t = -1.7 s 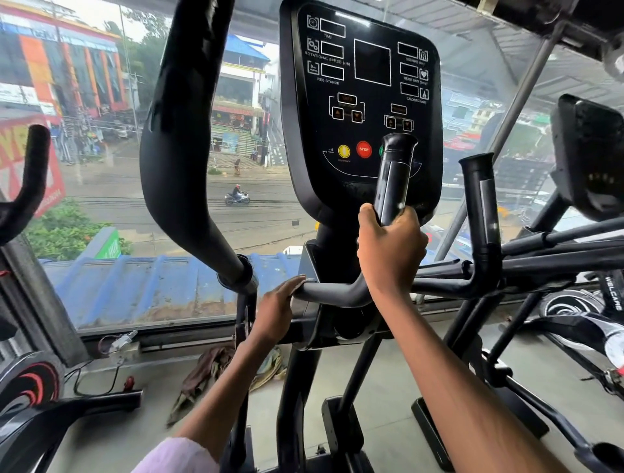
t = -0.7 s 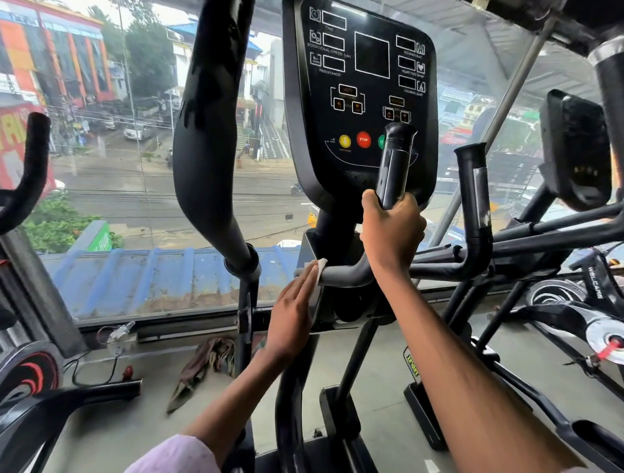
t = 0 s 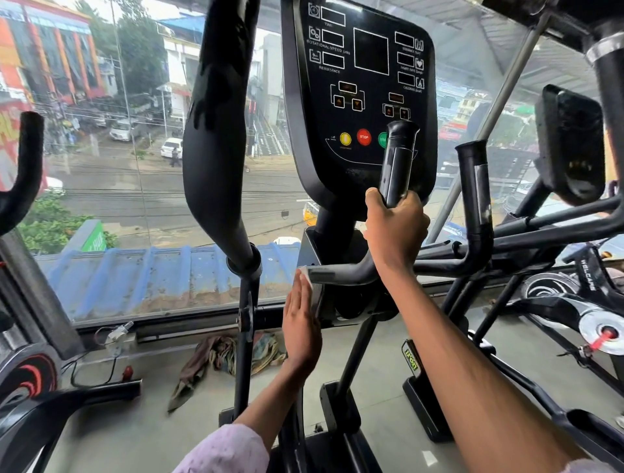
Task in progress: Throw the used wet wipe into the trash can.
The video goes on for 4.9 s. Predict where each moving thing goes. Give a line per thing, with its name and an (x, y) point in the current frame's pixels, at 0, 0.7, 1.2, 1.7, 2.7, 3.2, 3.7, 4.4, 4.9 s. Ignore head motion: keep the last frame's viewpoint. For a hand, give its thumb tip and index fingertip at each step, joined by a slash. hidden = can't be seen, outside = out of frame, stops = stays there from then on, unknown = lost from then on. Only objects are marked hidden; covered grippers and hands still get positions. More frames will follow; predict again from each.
white wet wipe: (303, 273) (297, 284) (300, 285) (311, 286) (348, 261) (345, 264) (333, 268) (363, 258) (372, 275)
left hand: (299, 317)/(301, 272) (302, 302)/(309, 285) (294, 284)/(303, 281) (302, 285)/(315, 279) (329, 282)/(340, 258) (316, 269)/(338, 260) (320, 309)/(327, 273) (370, 305)/(368, 260) (357, 266)/(368, 259)
right hand: (373, 188)/(381, 207) (375, 189)/(383, 206) (378, 190)/(385, 204) (379, 189)/(387, 203) (381, 189)/(387, 200) (379, 188)/(386, 201) (378, 192)/(384, 202) (372, 188)/(381, 198) (387, 281)/(380, 242)

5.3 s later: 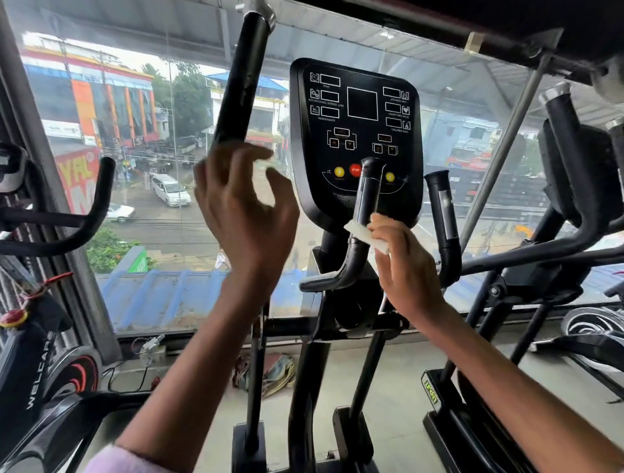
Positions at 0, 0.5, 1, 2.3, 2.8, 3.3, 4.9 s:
white wet wipe: (365, 235) (358, 249) hidden hidden hidden hidden hidden
left hand: (265, 171)/(261, 153) (234, 148)/(210, 134) (233, 148)/(209, 136) (238, 152)/(212, 149) (237, 150)/(211, 141) (239, 146)/(215, 140) (236, 149)/(214, 148)
right hand: (379, 239)/(371, 230) (355, 271)/(341, 253) (330, 281)/(339, 285) unknown

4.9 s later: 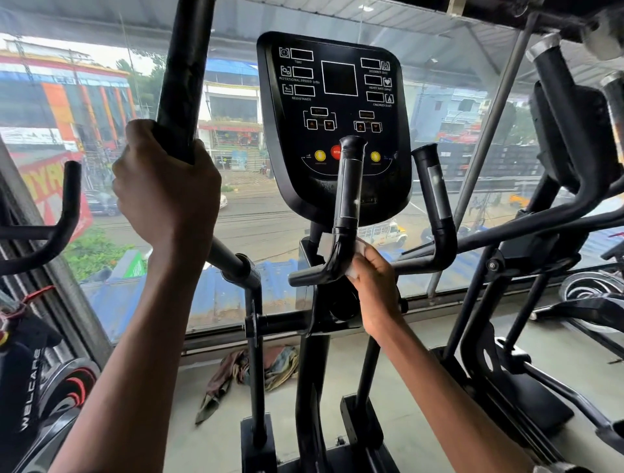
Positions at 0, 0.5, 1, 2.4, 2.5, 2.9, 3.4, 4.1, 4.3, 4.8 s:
left hand: (185, 137)/(161, 138) (189, 137)/(163, 141) (186, 137)/(153, 132) outside outside unknown

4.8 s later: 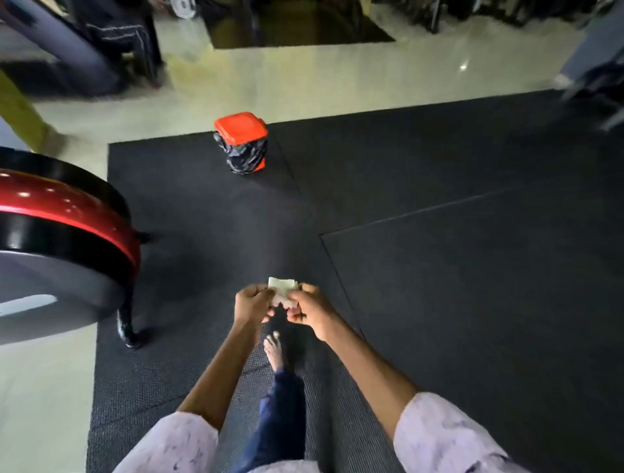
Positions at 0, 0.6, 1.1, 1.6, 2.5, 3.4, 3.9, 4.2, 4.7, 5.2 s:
white wet wipe: (283, 291) (243, 179) (209, 140) (265, 136) (227, 139) (273, 117) (273, 117) (273, 117) (273, 117) (276, 135)
left hand: (272, 294)/(276, 295) (220, 121)/(222, 121) (186, 64)/(189, 66) (217, 48)/(215, 42) (215, 54)/(211, 53) (228, 42)/(224, 41) unknown
right hand: (290, 294)/(286, 293) (226, 124)/(226, 124) (195, 65)/(195, 65) (228, 55)/(226, 51) (220, 67)/(221, 64) (238, 40)/(234, 40) unknown

